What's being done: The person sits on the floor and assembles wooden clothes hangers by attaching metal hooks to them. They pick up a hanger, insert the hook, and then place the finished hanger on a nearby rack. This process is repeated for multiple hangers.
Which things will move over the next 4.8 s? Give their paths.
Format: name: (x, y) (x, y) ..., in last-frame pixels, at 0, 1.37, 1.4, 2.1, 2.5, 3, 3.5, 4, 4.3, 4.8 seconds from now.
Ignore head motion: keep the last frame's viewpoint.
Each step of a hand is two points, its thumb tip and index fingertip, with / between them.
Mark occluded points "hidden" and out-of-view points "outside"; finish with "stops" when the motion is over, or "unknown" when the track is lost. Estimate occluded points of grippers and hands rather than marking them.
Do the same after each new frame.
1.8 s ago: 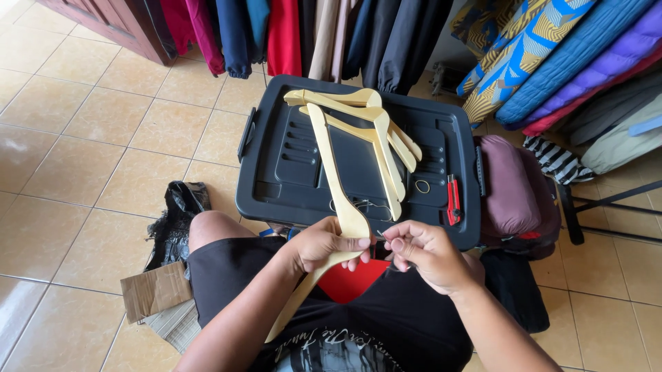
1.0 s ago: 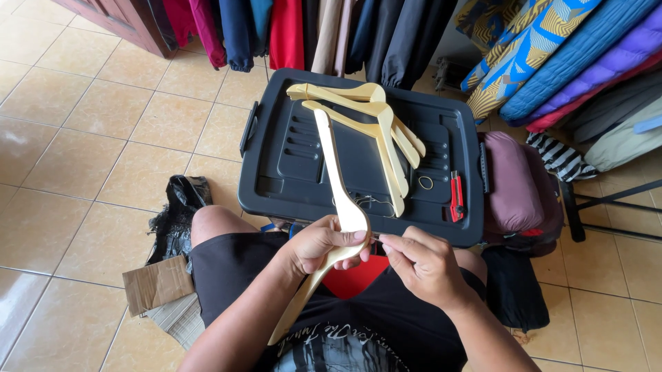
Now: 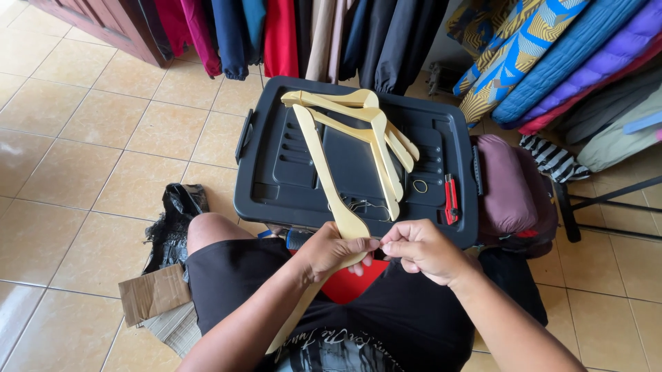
wooden clothes hanger: (351, 227) (347, 224) (346, 223) (344, 223) (332, 215) (334, 217) (328, 215) (336, 220) (332, 219) (335, 224)
metal hanger hook: (382, 244) hidden hidden (376, 243) (382, 238) (383, 230) (378, 225) (386, 242) (380, 239) (381, 231)
left hand: (379, 244)/(373, 247) (376, 248)/(370, 246) (374, 246)/(369, 245) (374, 244)/(370, 244) (359, 232)/(356, 233) (361, 235)/(359, 233) (352, 232)/(349, 233) (352, 228)/(352, 236) (347, 227)/(347, 236) (352, 237)/(347, 238)
right hand: (384, 248)/(383, 247) (382, 259)/(376, 247) (382, 265)/(374, 247) (383, 237)/(378, 247) (387, 240)/(384, 221) (395, 223)/(392, 225) (384, 244)/(378, 229) (401, 223)/(396, 218) (385, 238)/(386, 222) (397, 233)/(386, 226)

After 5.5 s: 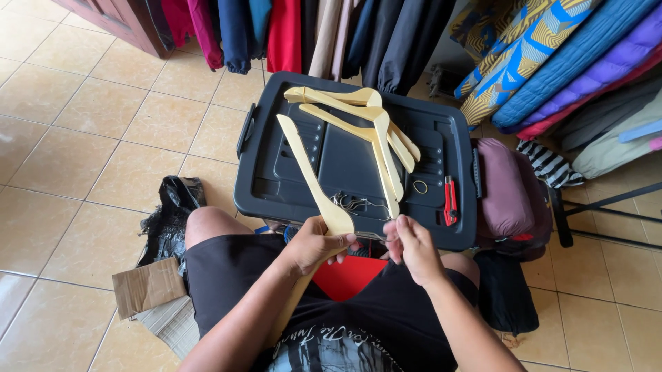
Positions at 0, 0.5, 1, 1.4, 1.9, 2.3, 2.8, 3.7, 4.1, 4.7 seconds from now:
wooden clothes hanger: (338, 221) (335, 220) (327, 217) (336, 224) (322, 219) (330, 223) (327, 224) (329, 223) (323, 218) (324, 218)
metal hanger hook: (381, 238) (381, 233) (372, 223) (381, 245) (367, 236) (373, 235) (368, 236) (372, 235) (367, 229) (367, 235)
left hand: (355, 237)/(349, 236) (352, 236)/(348, 235) (341, 230)/(340, 232) (350, 240)/(348, 240) (337, 229)/(336, 238) (344, 239)/(340, 239) (340, 237)/(341, 246) (344, 239)/(340, 239) (338, 233)/(334, 235) (337, 234)/(334, 234)
right hand: (397, 217)/(388, 227) (383, 229)/(386, 220) (380, 242)/(373, 225) (387, 222)/(382, 218) (370, 236)/(372, 216) (379, 224)/(377, 249) (374, 246)/(375, 233) (376, 234)/(378, 226) (380, 231)/(371, 225) (372, 243)/(370, 246)

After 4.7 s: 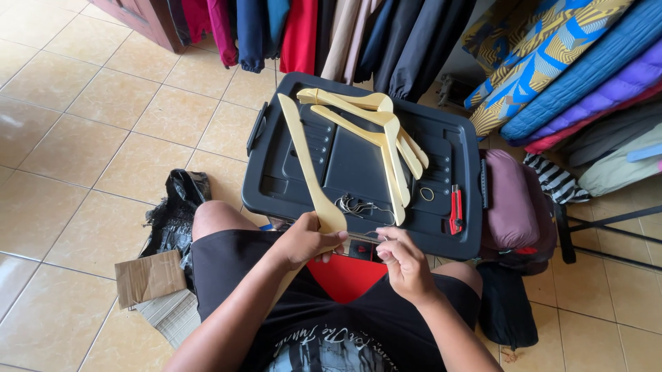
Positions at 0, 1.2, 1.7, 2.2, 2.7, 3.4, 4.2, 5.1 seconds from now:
right hand: (379, 247)/(377, 250) (382, 234)/(380, 233) (377, 247)/(371, 233) (390, 225)/(383, 220) (382, 230)/(381, 233) (379, 234)/(375, 231) (367, 235)/(371, 230) (375, 234)/(371, 235)

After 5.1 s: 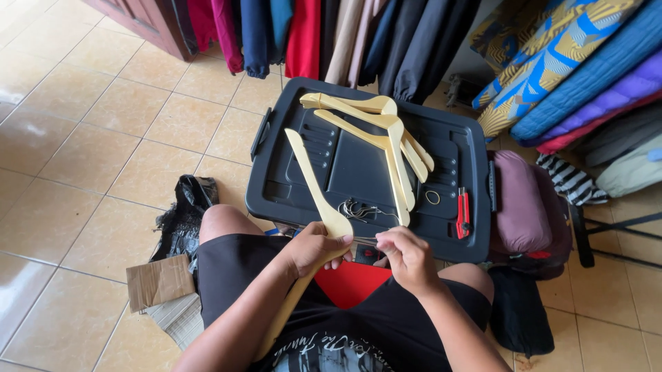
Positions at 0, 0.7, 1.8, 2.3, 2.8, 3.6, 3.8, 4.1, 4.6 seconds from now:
metal hanger hook: (375, 241) (375, 251) (373, 244) (381, 258) (374, 250) (375, 240) (374, 240) (378, 245) (378, 249)
right hand: (378, 240)/(375, 241) (376, 247)/(379, 237) (370, 259)/(370, 246) (385, 232)/(385, 237) (373, 247)/(379, 236) (377, 255)/(376, 235) (373, 256)/(371, 244) (378, 249)/(381, 235) (382, 235)/(382, 230)

